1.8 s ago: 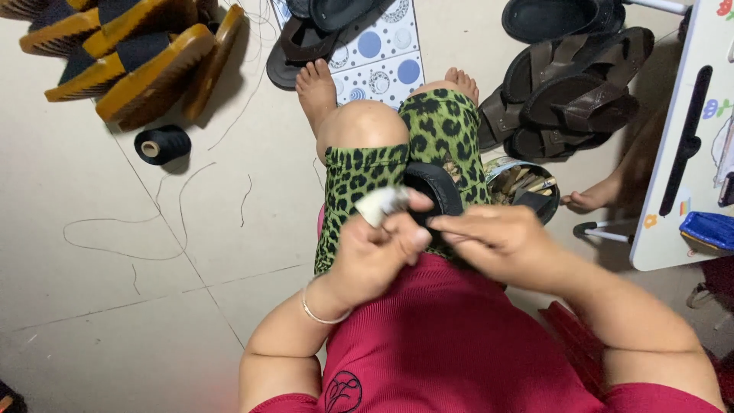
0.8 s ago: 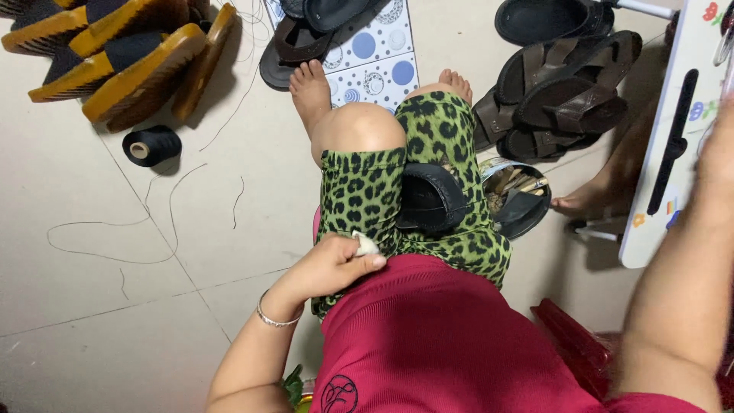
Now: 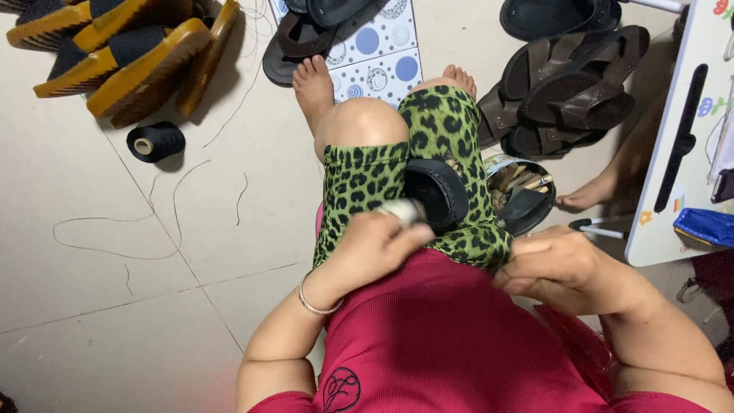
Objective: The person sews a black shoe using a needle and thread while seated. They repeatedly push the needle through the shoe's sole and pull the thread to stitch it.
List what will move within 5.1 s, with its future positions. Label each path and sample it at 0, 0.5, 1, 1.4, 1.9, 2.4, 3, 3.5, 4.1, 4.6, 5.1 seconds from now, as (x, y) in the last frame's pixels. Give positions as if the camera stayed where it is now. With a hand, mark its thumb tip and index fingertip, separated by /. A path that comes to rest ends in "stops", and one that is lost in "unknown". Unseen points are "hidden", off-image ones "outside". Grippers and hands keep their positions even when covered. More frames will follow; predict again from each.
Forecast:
black shoe: (437, 194) (421, 196) (423, 192) (428, 179) (419, 173) (434, 182) (434, 177) (425, 170) (419, 170) (419, 170) (424, 174)
sewing awl needle: hidden hidden (472, 261) (481, 200) (522, 189) (468, 212) (468, 206) (450, 198) (456, 199) (452, 202) (499, 211)
black stitching thread: (459, 239) (439, 209) (365, 193) (322, 184) (360, 203) (426, 209) (427, 203) (426, 200) (406, 200) (417, 211) (440, 203)
left hand: (423, 236)/(407, 214) (410, 205)/(385, 231) (395, 212)/(403, 201) (247, 178)/(234, 187) (322, 199)/(305, 216) (444, 226)/(428, 159) (447, 220)/(428, 152) (439, 216)/(426, 161) (398, 196)/(402, 178) (431, 253)/(429, 244) (432, 209)/(434, 185)
right hand: (510, 283)/(503, 284) (520, 163)/(501, 205) (430, 244)/(424, 221) (454, 190)/(446, 146) (479, 189)/(505, 129) (493, 228)/(465, 207) (503, 222)/(466, 199) (460, 198)/(456, 181) (464, 207)/(459, 187) (460, 206)/(456, 187) (515, 225)/(480, 195)

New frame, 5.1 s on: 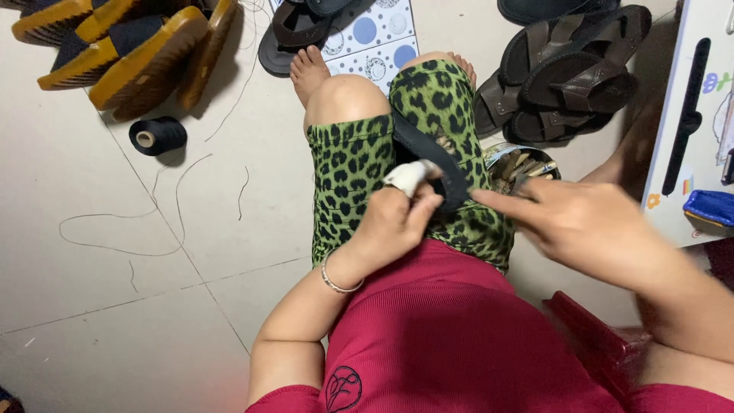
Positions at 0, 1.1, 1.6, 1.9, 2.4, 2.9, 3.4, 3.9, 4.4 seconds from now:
sewing awl needle: (505, 201) hidden (496, 216) (526, 145) (512, 185) (466, 198) (492, 197) (440, 192) (452, 192)
black stitching thread: (445, 193) (404, 205) (297, 166) (400, 183) (285, 184) (423, 199) (439, 196) (426, 195) (428, 190)
left hand: (436, 199)/(439, 175) (377, 226)/(348, 239) (208, 142)/(238, 121) (265, 125)/(303, 124) (212, 166)/(214, 175) (441, 212)/(412, 149) (460, 209)/(433, 148) (448, 209)/(427, 145) (427, 197)/(430, 182)
right hand: (521, 215)/(485, 185) outside/(726, 75) (496, 226)/(479, 233) (519, 134)/(508, 175) (517, 200)/(496, 157) (497, 212)/(463, 192) (523, 212)/(471, 189) (458, 194)/(450, 183) (466, 196)/(454, 178)

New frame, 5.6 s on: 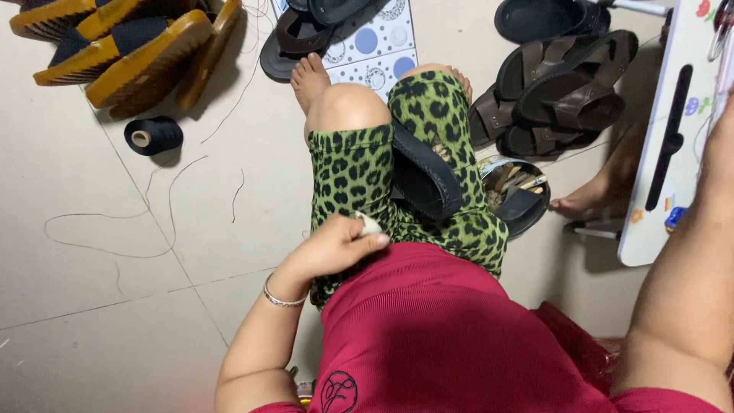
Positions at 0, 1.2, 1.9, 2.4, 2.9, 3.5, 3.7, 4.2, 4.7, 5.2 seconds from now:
black shoe: (425, 172) (425, 172) (437, 179) (429, 179) (432, 175) (425, 177) (430, 174) (440, 176) stops
sewing awl needle: hidden (490, 198) (485, 205) (462, 197) (513, 200) (512, 172) (518, 177) (507, 234) (515, 203) (521, 176)
black stitching thread: (407, 212) (293, 184) (441, 212) (435, 205) (476, 198) (494, 179) (502, 181) (473, 224) (442, 208) (464, 203)
left hand: (388, 238)/(359, 249) (228, 167)/(229, 185) (461, 226)/(434, 167) (430, 225)/(426, 214) (427, 205)/(432, 180) (395, 190)/(394, 170) (435, 200)/(405, 202) (396, 187)/(377, 202) (415, 214)/(420, 192) (394, 215)/(420, 208)
right hand: (728, 81)/(694, 87) (504, 209)/(474, 179) (519, 222)/(465, 198) (471, 205)/(466, 183) (558, 215)/(516, 182) (516, 174)/(511, 186) (529, 176)/(523, 183) (501, 232)/(506, 255) (498, 186)/(495, 185) (507, 168)/(499, 144)

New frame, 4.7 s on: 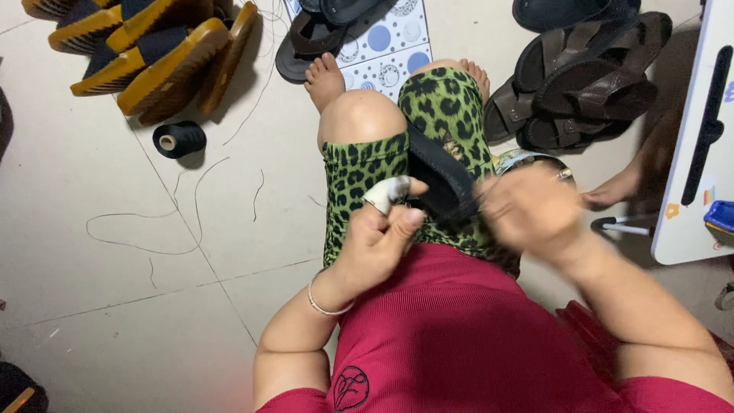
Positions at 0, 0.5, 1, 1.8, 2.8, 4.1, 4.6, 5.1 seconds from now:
black shoe: (440, 176) (440, 176) (440, 176) (432, 147) (431, 137) (421, 136) (422, 137) (428, 144)
sewing awl needle: (523, 203) (531, 175) hidden hidden (484, 206) (468, 202) (552, 216) (523, 255)
black stitching thread: (447, 209) (468, 204) (318, 184) (331, 113) (447, 206) (451, 205) (501, 212) (486, 242)
left hand: (417, 215)/(424, 193) (393, 218)/(421, 210) (240, 153)/(269, 153) (317, 182)/(340, 201) (461, 226)/(436, 156) (439, 211)/(447, 198) (445, 208)/(438, 183) (412, 201)/(414, 191)
right hand: (507, 185)/(504, 184) (517, 167)/(507, 142) (504, 161)/(493, 199) (458, 158)/(452, 138) (509, 221)/(481, 199) (474, 207)/(469, 185) (564, 232)/(540, 191) (501, 258)/(483, 256)

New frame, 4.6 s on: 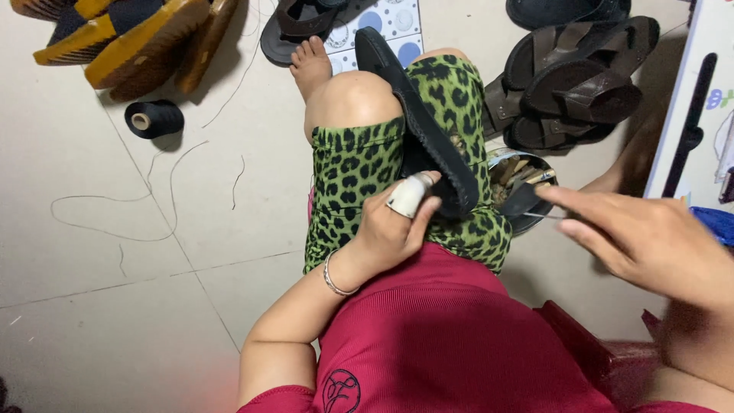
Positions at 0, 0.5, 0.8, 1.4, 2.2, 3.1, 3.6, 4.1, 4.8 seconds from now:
sewing awl needle: (548, 217) (520, 255) (564, 182) (502, 231) (559, 184) (497, 211) (461, 206) (501, 208) (456, 233)
black stitching thread: (499, 211) (483, 241) (482, 205) (328, 186) (289, 197) (447, 213) (441, 215) (461, 212) (439, 228)
left hand: (443, 204)/(438, 179) (410, 196)/(413, 186) (402, 223)/(411, 201) (262, 166)/(300, 154) (224, 188)/(247, 201) (468, 224)/(439, 161) (438, 221)/(430, 221) (448, 220)/(452, 198) (438, 233)/(440, 202)
right hand: (560, 233)/(537, 192) (497, 257)/(479, 254) (542, 163)/(541, 184) (490, 239)/(482, 236) (540, 197)/(533, 151) (528, 225)/(478, 203) (475, 216)/(469, 195) (527, 233)/(491, 204) (470, 242)/(450, 231)

